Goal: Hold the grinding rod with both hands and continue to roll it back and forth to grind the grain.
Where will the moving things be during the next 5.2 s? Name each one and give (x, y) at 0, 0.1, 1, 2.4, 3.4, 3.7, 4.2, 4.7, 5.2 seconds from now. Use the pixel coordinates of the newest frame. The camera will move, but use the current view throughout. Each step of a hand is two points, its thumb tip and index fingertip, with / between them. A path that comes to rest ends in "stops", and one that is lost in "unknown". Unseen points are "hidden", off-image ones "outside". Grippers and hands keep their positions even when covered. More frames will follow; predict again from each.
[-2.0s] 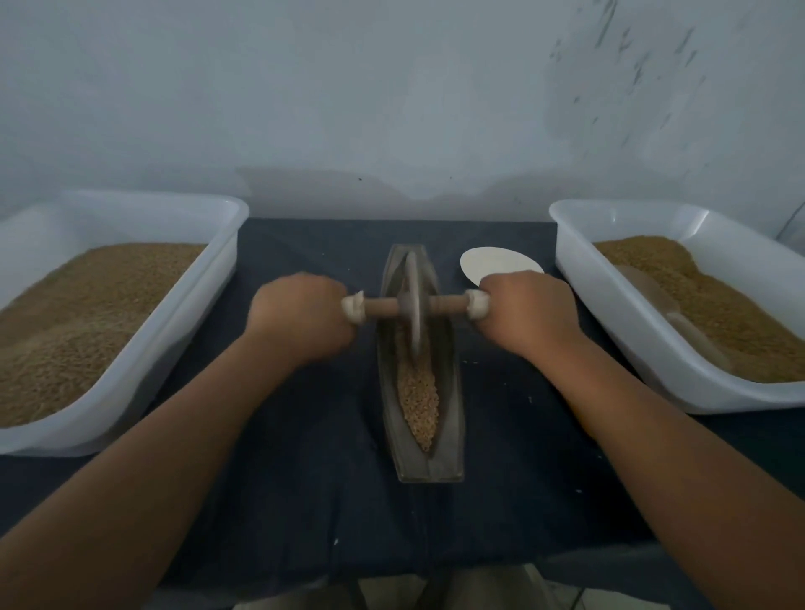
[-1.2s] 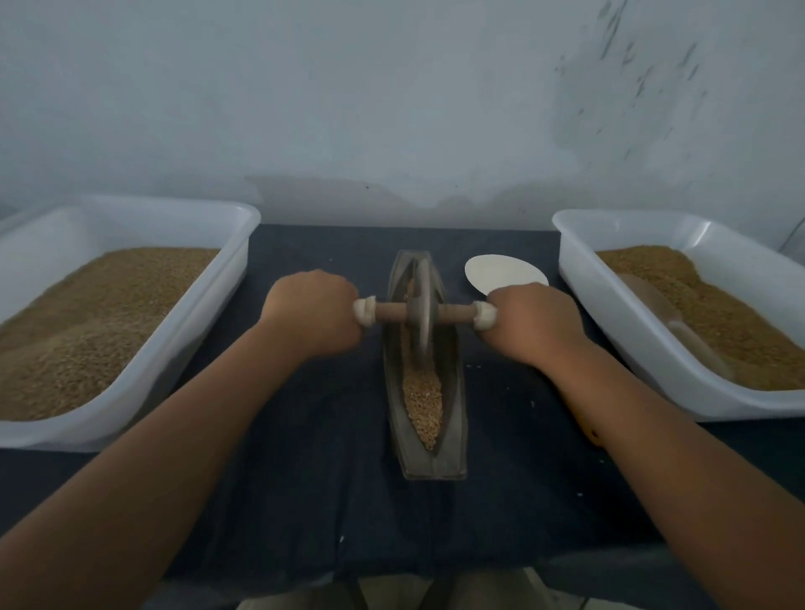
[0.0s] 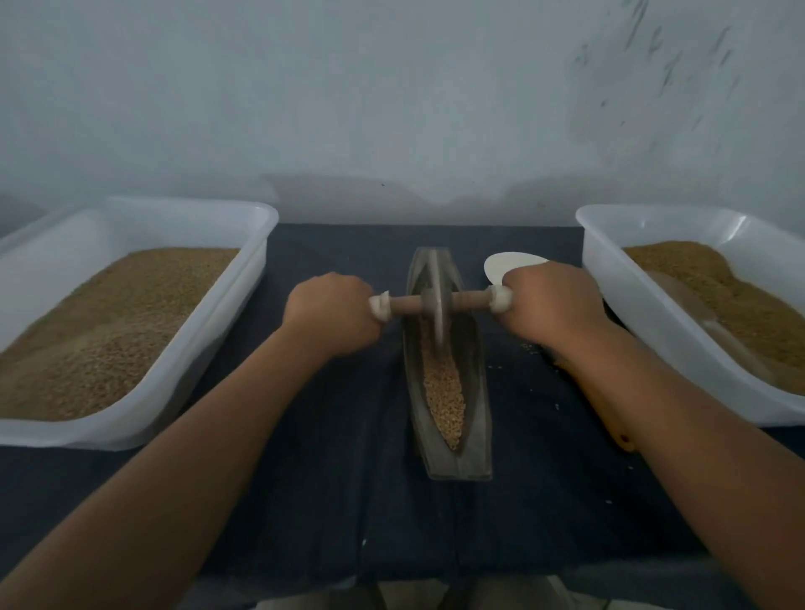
grinding wheel with wooden rod: (438, 302) (441, 330) (439, 303) (436, 291) (446, 316) (444, 316) (443, 298) (435, 293) (441, 306)
left hand: (377, 313)/(355, 320) (373, 341)/(346, 348) (380, 305)/(355, 314) (384, 297)/(359, 305) (375, 319)/(352, 324) (376, 321)/(351, 328) (378, 302)/(359, 310) (379, 298)/(357, 307) (381, 309)/(355, 317)
right hand: (505, 300)/(524, 302) (509, 339)/(533, 344) (504, 309)/(526, 314) (503, 293)/(518, 294) (509, 333)/(529, 337) (505, 325)/(524, 331) (502, 301)/(519, 303) (503, 297)/(521, 298) (506, 316)/(521, 318)

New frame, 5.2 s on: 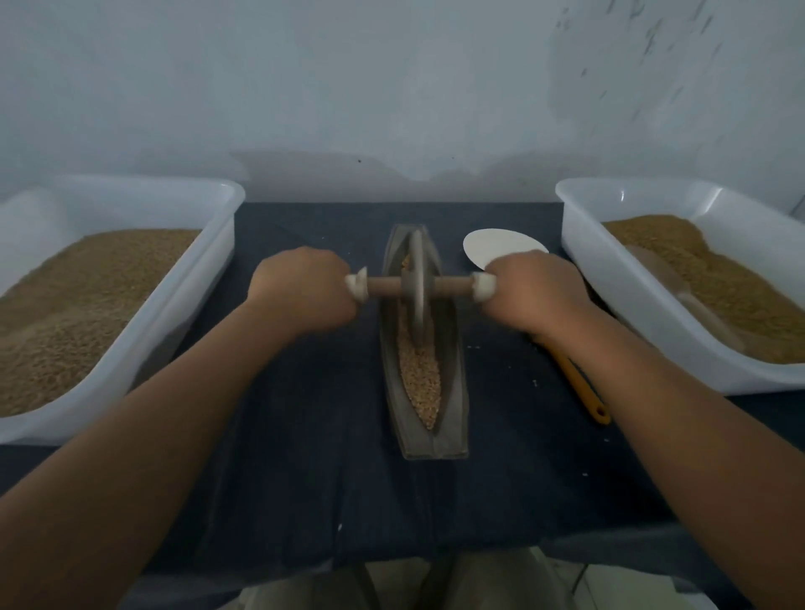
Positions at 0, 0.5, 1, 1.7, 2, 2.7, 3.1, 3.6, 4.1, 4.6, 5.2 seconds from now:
grinding wheel with wooden rod: (418, 285) (429, 319) (424, 331) (421, 283) (415, 316) (420, 332) (420, 298) (423, 271) (417, 280) (421, 311) (420, 301)
left hand: (356, 290)/(330, 299) (348, 325)/(327, 329) (340, 354)/(318, 355) (353, 290)/(332, 290) (343, 344)/(317, 342) (345, 345)/(312, 349) (347, 312)/(327, 315) (370, 276)/(337, 280) (357, 284)/(332, 295) (354, 307)/(322, 323) (355, 300)/(323, 313)
right hand: (484, 294)/(499, 296) (496, 347)/(516, 345) (499, 352)/(499, 348) (480, 289)/(501, 294) (486, 322)/(514, 325) (492, 337)/(525, 345) (482, 306)/(505, 310) (478, 280)/(495, 286) (474, 272)/(501, 287) (477, 297)/(515, 314) (480, 296)/(513, 310)

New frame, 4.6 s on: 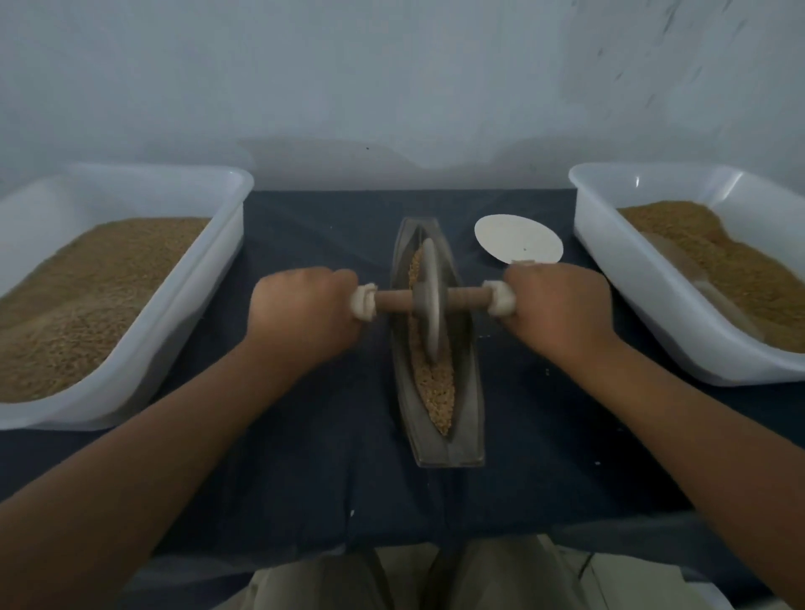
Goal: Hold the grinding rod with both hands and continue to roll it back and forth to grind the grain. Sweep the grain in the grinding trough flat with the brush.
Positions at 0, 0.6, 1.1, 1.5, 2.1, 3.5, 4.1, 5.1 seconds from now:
grinding wheel with wooden rod: (431, 299) (431, 290) (433, 331) (434, 259) (423, 304) (415, 285) (390, 254) (391, 247)
orange-handled brush: (596, 362) (596, 362) (596, 362) (596, 362) (596, 362) (440, 233) (509, 253) (463, 284)
left hand: (364, 296)/(332, 312) (365, 288)/(333, 301) (352, 338)/(324, 348) (372, 261)/(347, 267) (364, 311)/(333, 333) (360, 318)/(349, 327) (350, 307)/(348, 310) (346, 297)/(338, 305)
right hand: (488, 285)/(526, 302) (491, 285)/(525, 299) (505, 329)/(547, 330) (499, 265)/(511, 268) (590, 278)/(602, 293) (461, 251)/(480, 250) (538, 202)/(541, 247) (461, 228)/(473, 274)

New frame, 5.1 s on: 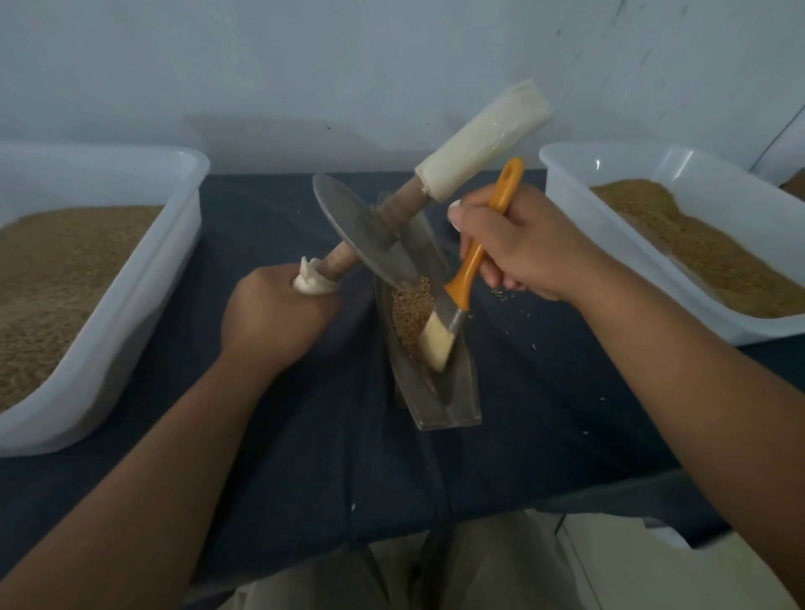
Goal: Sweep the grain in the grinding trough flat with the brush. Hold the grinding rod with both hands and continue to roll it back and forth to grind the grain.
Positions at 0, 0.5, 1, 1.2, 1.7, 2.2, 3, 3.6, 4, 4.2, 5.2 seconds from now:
grinding wheel with wooden rod: (371, 230) (375, 235) (374, 235) (378, 235) (371, 233) (378, 242) (411, 285) (410, 251) (414, 286) (414, 243) (418, 285)
orange-handled brush: (472, 264) (448, 287) (460, 266) (464, 287) (527, 291) (567, 291) (576, 332) stops
left hand: (326, 285)/(317, 295) (328, 289)/(322, 295) (328, 292)/(321, 296) (331, 290)/(324, 296) (326, 290)/(320, 297) (326, 289)/(323, 300) (343, 289)/(314, 311) (351, 260)/(327, 271) (343, 298)/(316, 307) (353, 247)/(330, 252) (348, 303)/(318, 305)
right hand: (449, 207)/(463, 255) (426, 239)/(453, 281) (449, 215)/(466, 259) (451, 241)/(466, 282) (546, 253)/(530, 283) (559, 306)/(550, 281) (478, 287)/(478, 275) (470, 251)/(483, 251) (480, 292)/(505, 288) (470, 249)/(483, 250) (482, 298)/(493, 298)

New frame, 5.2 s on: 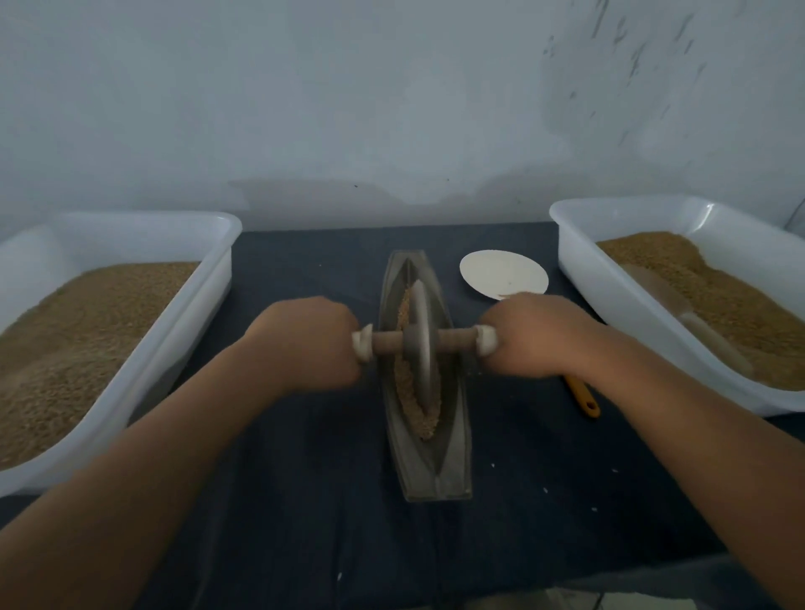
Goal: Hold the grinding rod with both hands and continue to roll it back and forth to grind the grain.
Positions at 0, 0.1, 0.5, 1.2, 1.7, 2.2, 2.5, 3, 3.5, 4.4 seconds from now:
grinding wheel with wooden rod: (423, 341) (412, 303) (422, 352) (421, 311) (423, 344) (419, 350) (418, 295) (419, 298) (419, 314) (415, 335)
left hand: (354, 357)/(327, 358) (360, 313)/(336, 318) (345, 375)/(321, 374) (359, 321)/(338, 322) (347, 358)/(327, 361) (346, 366)/(317, 373) (363, 304)/(342, 311) (361, 308)/(341, 313) (355, 329)/(335, 335) (352, 354)/(331, 360)
right hand: (487, 355)/(499, 354) (476, 305)/(492, 308) (494, 364)/(505, 363) (477, 317)/(495, 325) (483, 342)/(511, 354) (483, 347)/(519, 352) (476, 292)/(492, 299) (477, 299)/(496, 305) (484, 316)/(498, 317) (483, 339)/(503, 340)

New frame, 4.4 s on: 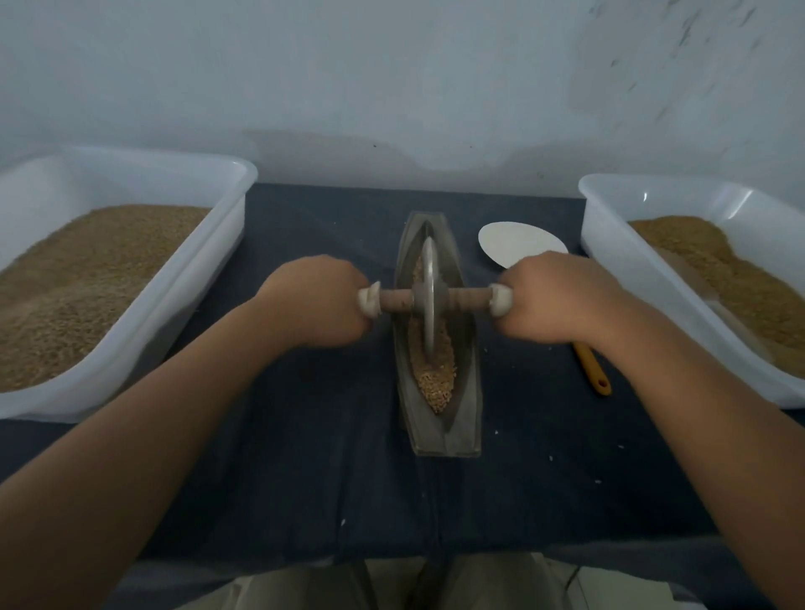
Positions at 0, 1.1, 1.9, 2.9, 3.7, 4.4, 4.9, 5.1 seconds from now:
grinding wheel with wooden rod: (430, 299) (430, 288) (442, 323) (439, 297) (443, 303) (438, 275) (437, 310) (429, 263)
left hand: (364, 313)/(343, 317) (365, 303)/(345, 310) (361, 328)/(333, 332) (366, 305)/(343, 311) (366, 308)/(342, 313) (373, 271)/(349, 275) (360, 314)/(333, 319) (370, 268)/(351, 277)
right hand: (501, 308)/(520, 311) (498, 291)/(514, 295) (507, 334)/(532, 343) (501, 301)/(525, 311) (501, 322)/(524, 327) (493, 277)/(516, 291) (497, 301)/(532, 322) (489, 250)/(514, 270)

